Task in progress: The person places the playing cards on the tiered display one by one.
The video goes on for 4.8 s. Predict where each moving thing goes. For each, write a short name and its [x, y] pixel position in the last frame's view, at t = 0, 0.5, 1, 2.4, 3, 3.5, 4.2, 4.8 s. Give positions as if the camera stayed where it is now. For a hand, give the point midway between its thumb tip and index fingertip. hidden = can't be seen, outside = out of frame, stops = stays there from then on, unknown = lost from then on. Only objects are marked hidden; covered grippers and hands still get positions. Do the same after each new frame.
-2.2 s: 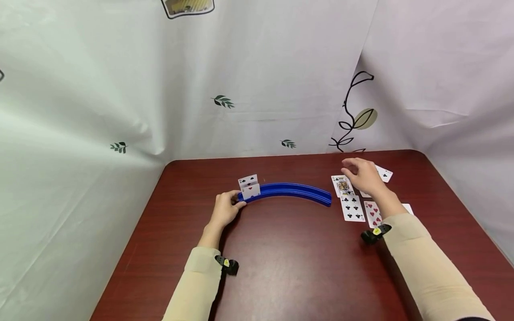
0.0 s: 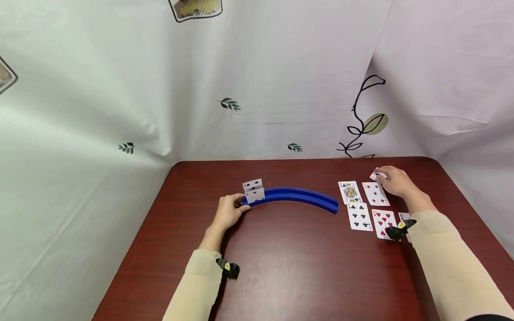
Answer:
three of clubs playing card: [380, 176] [391, 179] [401, 188] [407, 194] [402, 186] [385, 186] [365, 184] [348, 180]
right hand: [378, 173] [394, 180] [403, 188] [420, 184] [415, 179] [398, 179] [375, 176] [358, 172]

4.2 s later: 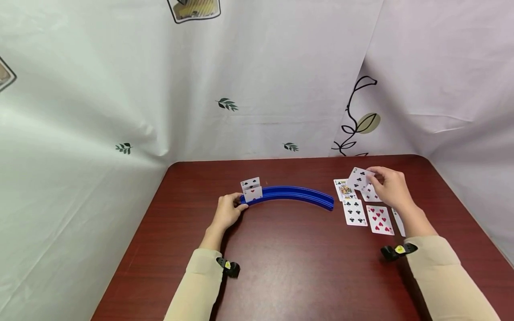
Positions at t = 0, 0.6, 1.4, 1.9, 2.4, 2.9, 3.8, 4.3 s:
three of clubs playing card: [360, 179] [344, 176] [324, 175] [315, 173] [302, 175] [293, 177] [279, 179] [276, 182]
right hand: [368, 173] [352, 169] [330, 169] [319, 167] [306, 169] [296, 171] [281, 173] [276, 176]

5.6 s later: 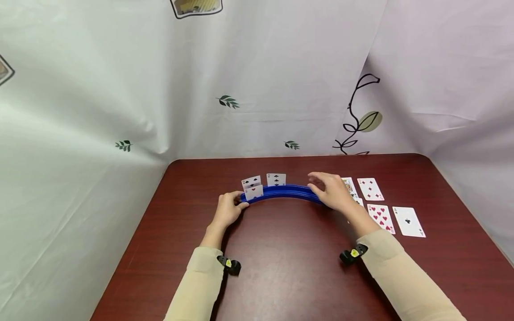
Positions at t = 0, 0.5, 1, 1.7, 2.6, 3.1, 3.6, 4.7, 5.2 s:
right hand: [305, 182] [315, 183] [325, 185] [337, 187] [349, 193] [359, 194] [370, 197] [389, 203] [394, 205]

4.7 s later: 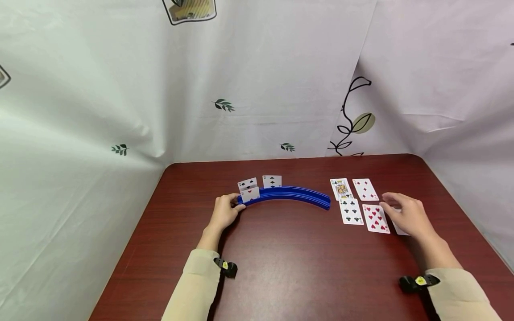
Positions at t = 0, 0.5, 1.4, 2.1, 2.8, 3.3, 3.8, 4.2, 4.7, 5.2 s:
ace of clubs playing card: [401, 226] [401, 226] [401, 226] [406, 220] [408, 219] [410, 219] [413, 212] [410, 203] [406, 196] [397, 192]
right hand: [383, 203] [389, 205] [395, 214] [397, 215] [401, 216] [409, 214] [417, 202] [421, 195] [419, 190] [410, 187]

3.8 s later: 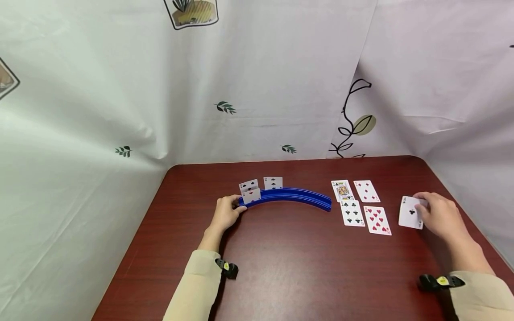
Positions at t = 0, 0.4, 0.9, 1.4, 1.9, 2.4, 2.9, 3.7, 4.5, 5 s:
ace of clubs playing card: [412, 212] [410, 204] [406, 197] [396, 193] [387, 190] [376, 189] [366, 185] [348, 181] [329, 181] [319, 183]
right hand: [418, 204] [422, 196] [420, 191] [410, 188] [400, 186] [388, 184] [377, 180] [356, 176] [335, 177] [323, 177]

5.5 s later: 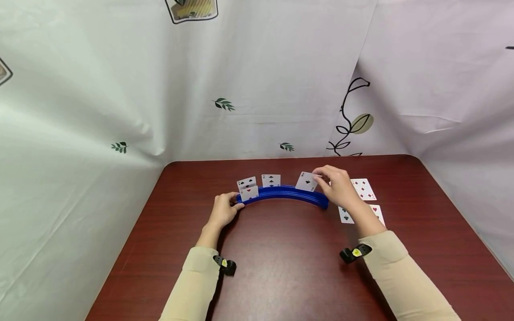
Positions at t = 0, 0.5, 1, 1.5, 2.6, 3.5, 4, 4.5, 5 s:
ace of clubs playing card: [308, 182] [297, 184] [291, 185] [285, 187] [276, 188] [273, 188] stops
right hand: [311, 177] [303, 181] [296, 181] [290, 183] [279, 185] [275, 184] [281, 186] [293, 185] [307, 180]

